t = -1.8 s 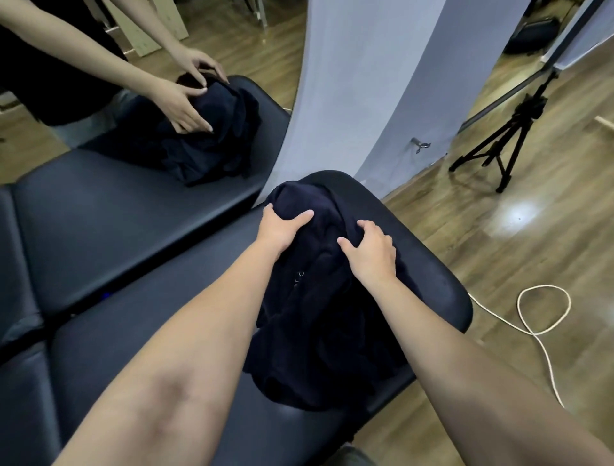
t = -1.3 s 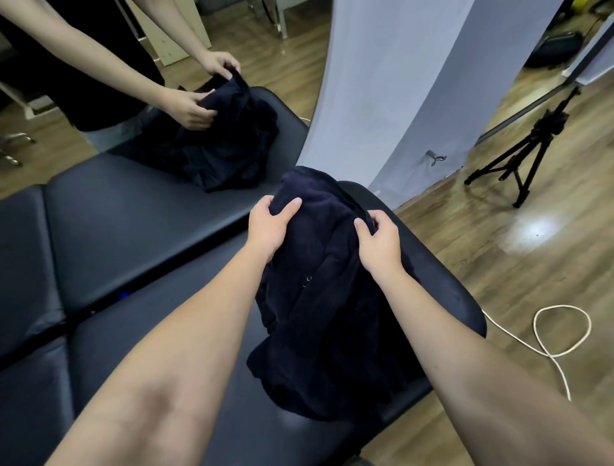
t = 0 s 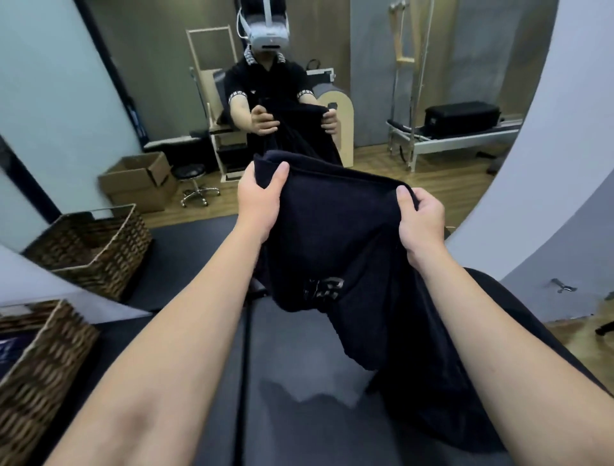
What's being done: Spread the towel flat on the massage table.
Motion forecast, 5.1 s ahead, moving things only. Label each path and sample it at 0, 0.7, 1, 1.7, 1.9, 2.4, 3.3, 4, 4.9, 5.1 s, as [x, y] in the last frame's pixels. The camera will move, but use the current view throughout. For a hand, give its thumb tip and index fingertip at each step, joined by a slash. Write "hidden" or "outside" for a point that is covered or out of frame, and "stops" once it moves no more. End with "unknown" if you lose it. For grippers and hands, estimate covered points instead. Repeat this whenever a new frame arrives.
navy towel with REFORM logo: [350, 264] [252, 299] [237, 321] [232, 351] [236, 348] [236, 349] [245, 353] [244, 337] [203, 281] [189, 281]
left hand: [284, 165]/[282, 165] [139, 162]/[129, 206] [151, 159]/[140, 200] [179, 171]/[190, 205] [191, 181]/[199, 203] [221, 190]/[223, 194] [236, 184]/[232, 188] [211, 144]/[205, 161] outside outside
right hand: [402, 186]/[397, 207] [310, 190]/[314, 218] [238, 207]/[247, 224] [207, 207]/[206, 227] [224, 191]/[212, 210] [231, 180]/[222, 195] [247, 177]/[230, 188] [234, 215]/[232, 211] [256, 172]/[261, 173] [260, 160]/[255, 173]

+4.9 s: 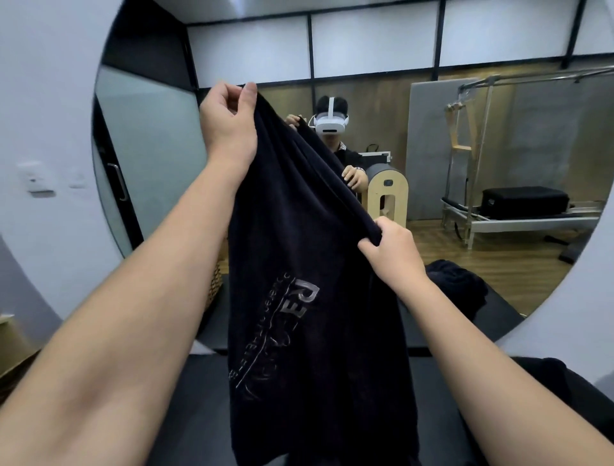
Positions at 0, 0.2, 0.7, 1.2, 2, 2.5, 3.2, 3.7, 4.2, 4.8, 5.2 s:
navy towel with REFORM logo: [321, 317] [311, 315] [302, 304] [281, 298] [293, 298] [288, 297] [296, 298] [328, 318] [381, 391] outside outside
left hand: [250, 85]/[247, 104] [237, 86]/[235, 105] [196, 58]/[194, 81] [157, 31]/[159, 57] [169, 37]/[169, 65] [168, 29]/[169, 58] [116, 44]/[120, 77] [98, 96]/[104, 126] [58, 115]/[67, 153] outside [70, 225]/[72, 263]
right hand: [364, 237]/[368, 238] [370, 229]/[367, 238] [385, 259]/[389, 255] [406, 256]/[403, 267] [417, 272]/[419, 291] [413, 300]/[427, 324] [463, 227]/[475, 256] [519, 183]/[542, 209] outside outside outside

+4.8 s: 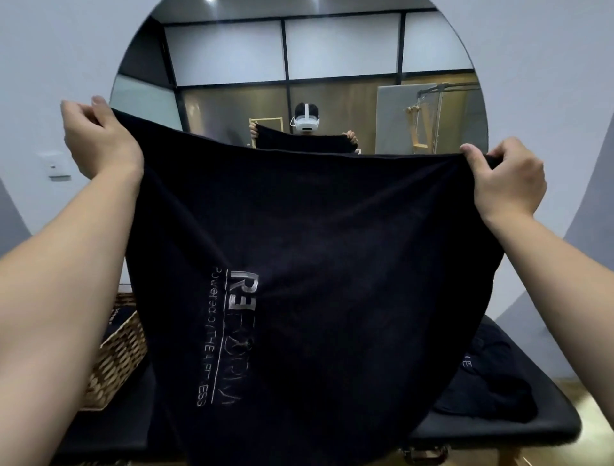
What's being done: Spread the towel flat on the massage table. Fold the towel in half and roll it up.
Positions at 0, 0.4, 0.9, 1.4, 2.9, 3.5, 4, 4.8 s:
navy towel with REFORM logo: [312, 298] [314, 338] [308, 343] [308, 354] [306, 380] [306, 380] [306, 380] [309, 389]
left hand: [90, 100]/[99, 125] [146, 177]/[149, 194] [216, 260]/[216, 268] [227, 279]/[228, 284] [264, 386]/[257, 374] [290, 390]/[281, 375] [262, 438]/[255, 424] [190, 445]/[185, 458]
right hand: [471, 143]/[490, 161] [428, 196]/[447, 209] [374, 259]/[387, 267] [359, 273]/[370, 280] [367, 383]/[377, 372] [379, 393]/[391, 382] [389, 451]/[398, 440] [398, 453]/[422, 460]

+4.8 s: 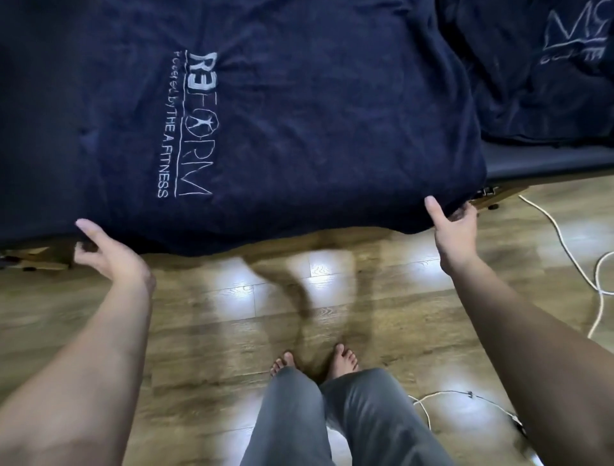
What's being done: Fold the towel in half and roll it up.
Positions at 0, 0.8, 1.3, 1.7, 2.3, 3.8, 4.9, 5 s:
navy towel with REFORM logo: [283, 120] [282, 143] [266, 148] [255, 130] [264, 54] [268, 58] stops
left hand: [86, 224]/[97, 235] [87, 285]/[120, 310] outside outside outside [138, 3]/outside [102, 86]/[72, 101] [96, 97]/[78, 112]
right hand: [426, 200]/[450, 201] [465, 244]/[463, 245] [549, 203]/[559, 177] outside outside outside/[397, 8] [351, 75]/[370, 55] [353, 73]/[371, 52]

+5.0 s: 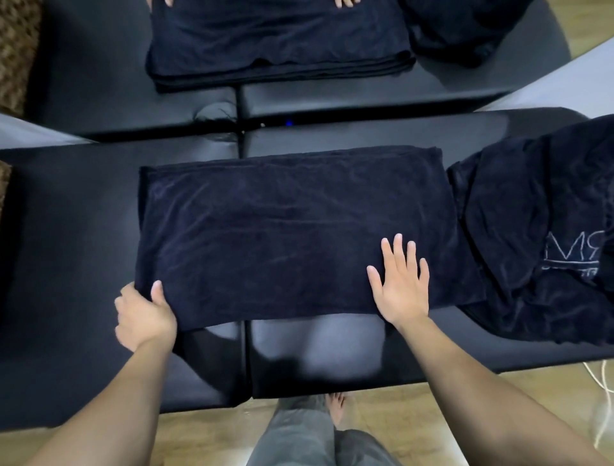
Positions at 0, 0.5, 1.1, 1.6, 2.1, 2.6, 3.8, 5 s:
navy towel with REFORM logo: [302, 238] [290, 248] [290, 248] [290, 248] [290, 248] [290, 248] [290, 248] [308, 277]
left hand: [151, 290]/[133, 297] [283, 261]/[275, 238] [211, 256]/[188, 240] [244, 210]/[227, 189] [302, 191]/[293, 171] [301, 192]/[289, 171] [453, 281]/[418, 254] [433, 377]/[416, 355]
right hand: [375, 268]/[390, 243] [320, 267]/[328, 239] [380, 242]/[398, 220] [343, 204]/[351, 178] [305, 199]/[307, 176] [406, 179]/[427, 162] [412, 227]/[393, 204] [449, 262]/[425, 256]

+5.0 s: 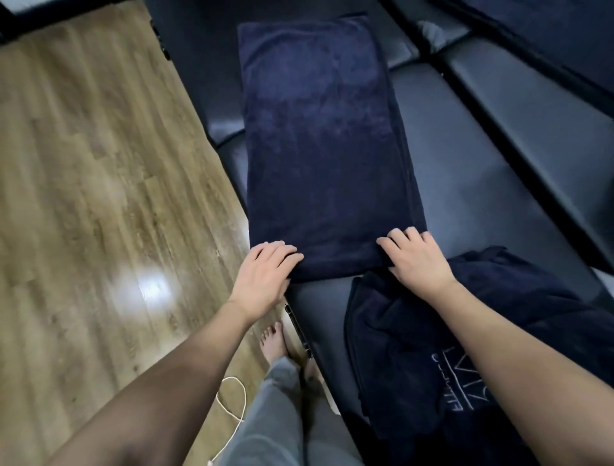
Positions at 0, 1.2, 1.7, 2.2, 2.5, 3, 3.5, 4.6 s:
left hand: [283, 284]/[296, 255] [259, 258]/[269, 253] [246, 236]/[258, 239] [244, 223]/[243, 217] [311, 240]/[301, 211] [299, 220]/[293, 220] [299, 207]/[285, 221] [317, 209]/[298, 226]
right hand: [394, 273]/[388, 243] [413, 250]/[418, 230] [432, 215]/[427, 213] [401, 220]/[406, 211] [363, 245]/[369, 217] [371, 216]/[380, 227] [373, 227]/[388, 238] [362, 234]/[379, 249]

